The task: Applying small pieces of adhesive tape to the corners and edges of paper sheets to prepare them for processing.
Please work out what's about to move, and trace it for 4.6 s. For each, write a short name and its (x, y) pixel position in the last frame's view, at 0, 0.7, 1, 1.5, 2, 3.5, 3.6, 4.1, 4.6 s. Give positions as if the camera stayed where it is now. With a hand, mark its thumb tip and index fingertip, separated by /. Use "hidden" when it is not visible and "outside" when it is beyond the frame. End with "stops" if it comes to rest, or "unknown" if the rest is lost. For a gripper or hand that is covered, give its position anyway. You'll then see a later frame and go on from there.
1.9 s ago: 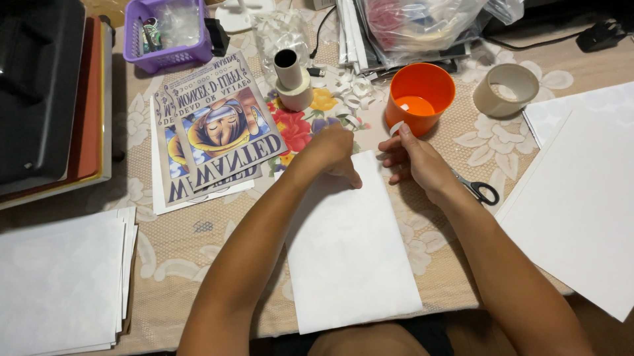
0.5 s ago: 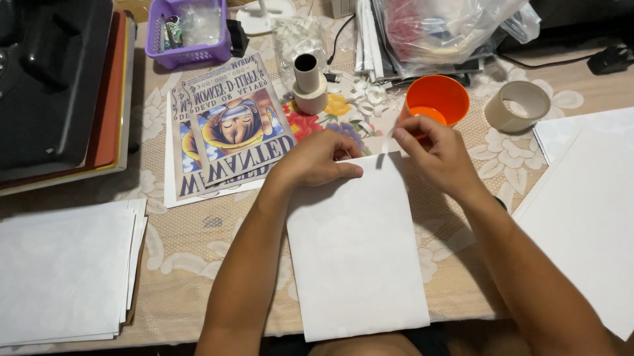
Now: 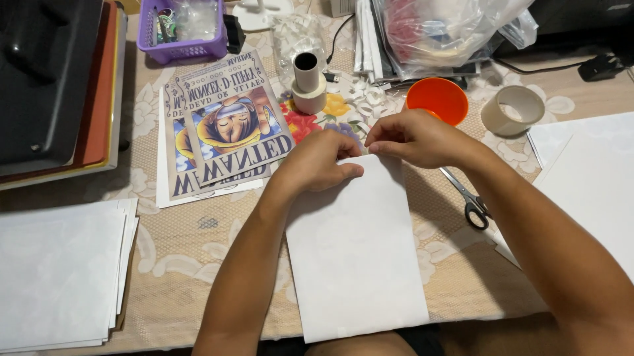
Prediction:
right hand: (373, 148)/(369, 147) (372, 143)/(370, 145) (373, 143)/(371, 145) (376, 142)/(372, 145) (371, 139)/(369, 141) (367, 131)/(363, 135) (368, 140)/(363, 139) (367, 163)/(361, 142) (369, 171)/(361, 148)

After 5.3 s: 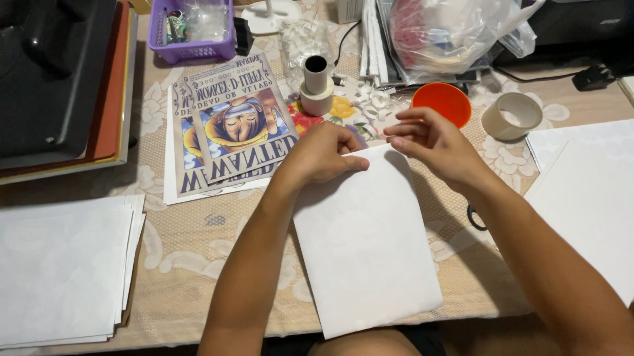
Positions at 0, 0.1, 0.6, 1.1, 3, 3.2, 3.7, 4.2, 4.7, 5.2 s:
white paper-covered panel: (366, 241) (363, 236) (415, 161) (416, 181) (53, 272) (58, 269) (73, 279) stops
glossy white panel: (590, 210) (590, 210) (590, 210) (590, 210) (590, 210) (587, 233) (615, 222) outside outside (493, 291)
left hand: (365, 166)/(359, 158) (359, 160)/(353, 152) (314, 113)/(306, 116) (295, 216)/(291, 218) (45, 313)/outside (80, 299)/(8, 336) (312, 282)/(305, 255) (356, 298)/(349, 273) (409, 329)/(399, 297) (388, 246)/(419, 252)
right hand: (394, 144)/(396, 114) (410, 177)/(410, 142) (460, 217)/(462, 195) (502, 173)/(512, 153) unknown

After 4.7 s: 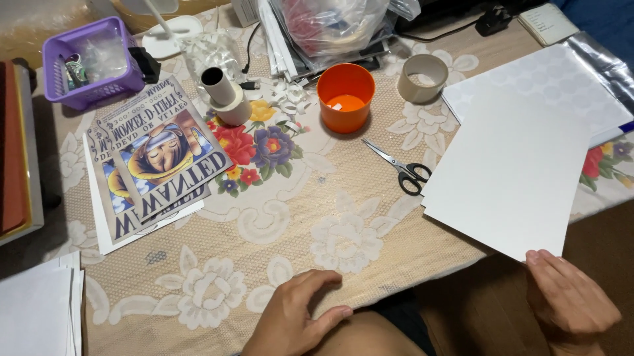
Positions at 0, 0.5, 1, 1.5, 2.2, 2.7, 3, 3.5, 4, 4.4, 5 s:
glossy white panel: (510, 176) (400, 257) (318, 235) (286, 234) (309, 227) stops
wanted poster print: (161, 151) (161, 151) (161, 151) (161, 151) (161, 151) (161, 151) (161, 151) (157, 143) (153, 150) (188, 231) (314, 245)
stack of white panels: hidden (515, 171) (512, 169) (517, 161) (456, 175) stops
left hand: (352, 311)/(341, 282) (323, 235)/(357, 233) (257, 289)/(245, 244) (245, 283)/(231, 250) (273, 283)/(251, 247) (240, 260)/(222, 243) (223, 185)/(202, 177) (200, 176)/(206, 173) (124, 179)/(119, 150) (119, 161)/(100, 140) (301, 147)/(310, 139)
right hand: (537, 256)/(525, 258) (476, 355)/(450, 347) (539, 254)/(528, 228) (528, 249)/(543, 227) (473, 263)/(488, 224) (365, 268)/(364, 223) (372, 271)/(368, 234) (375, 271)/(370, 243) (369, 260)/(369, 230) (333, 273)/(344, 187) (365, 276)/(373, 244)

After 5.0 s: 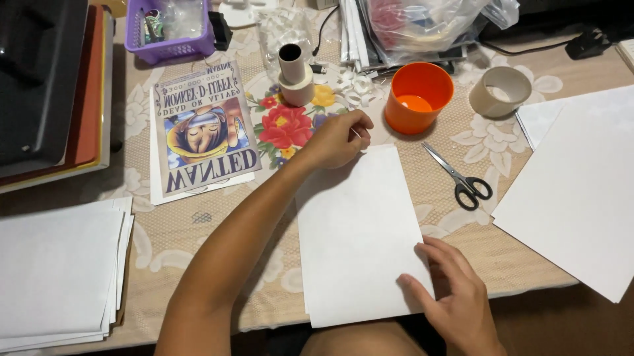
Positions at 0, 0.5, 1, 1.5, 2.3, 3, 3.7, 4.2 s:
glossy white panel: (361, 235) (361, 235) (361, 235) (361, 235) (360, 226) (365, 221) (357, 218) (358, 219)
wanted poster print: (361, 237) (359, 235) (359, 234) (356, 236) (360, 226) (365, 221) (357, 218) (358, 219)
left hand: (360, 138)/(370, 131) (338, 136)/(321, 149) (341, 143)/(320, 151) (341, 144)/(313, 152) (323, 145)/(330, 137) (289, 167)/(292, 143) (289, 156)/(289, 141) (289, 154)/(288, 138)
right hand: (405, 279)/(419, 249) (387, 307)/(376, 286) (384, 306)/(382, 289) (381, 312)/(379, 297) (393, 132)/(392, 118) (402, 120)/(403, 117) (401, 130)/(408, 116) (402, 129)/(406, 117)

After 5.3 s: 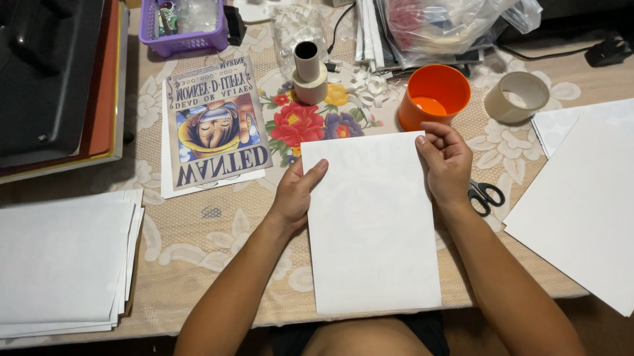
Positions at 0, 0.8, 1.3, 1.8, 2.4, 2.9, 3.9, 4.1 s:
left hand: (326, 160)/(330, 153) (322, 157)/(324, 154) (322, 158)/(325, 155) (309, 158)/(304, 142) (308, 155)/(309, 142) (309, 154)/(312, 141) (327, 158)/(328, 152) (329, 158)/(329, 153)
right hand: (422, 138)/(428, 124) (408, 146)/(415, 128) (399, 155)/(412, 125) (393, 158)/(406, 132) (396, 158)/(409, 126) (399, 160)/(407, 128) (404, 158)/(406, 126) (404, 159)/(407, 126)

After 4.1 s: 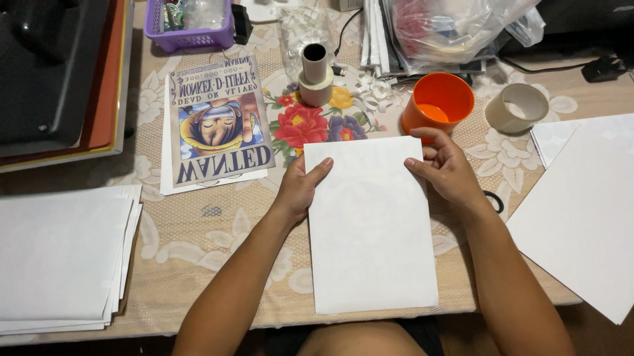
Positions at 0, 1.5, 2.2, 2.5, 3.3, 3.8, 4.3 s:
glossy white panel: (371, 226) (358, 231) (370, 238) stops
small strip of tape: hidden hidden (431, 106) (424, 111) (362, 176) (356, 195) (355, 194)
left hand: (333, 159)/(332, 154) (326, 160)/(323, 152) (319, 157)/(306, 150) (323, 157)/(304, 145) (358, 185)/(357, 179) (354, 193)/(352, 195) (352, 191)/(356, 193)
right hand: (408, 163)/(411, 131) (429, 122)/(425, 121) (437, 105)/(438, 93) (425, 112)/(437, 88) (370, 176)/(379, 159) (362, 195)/(365, 177) (362, 191)/(367, 181)

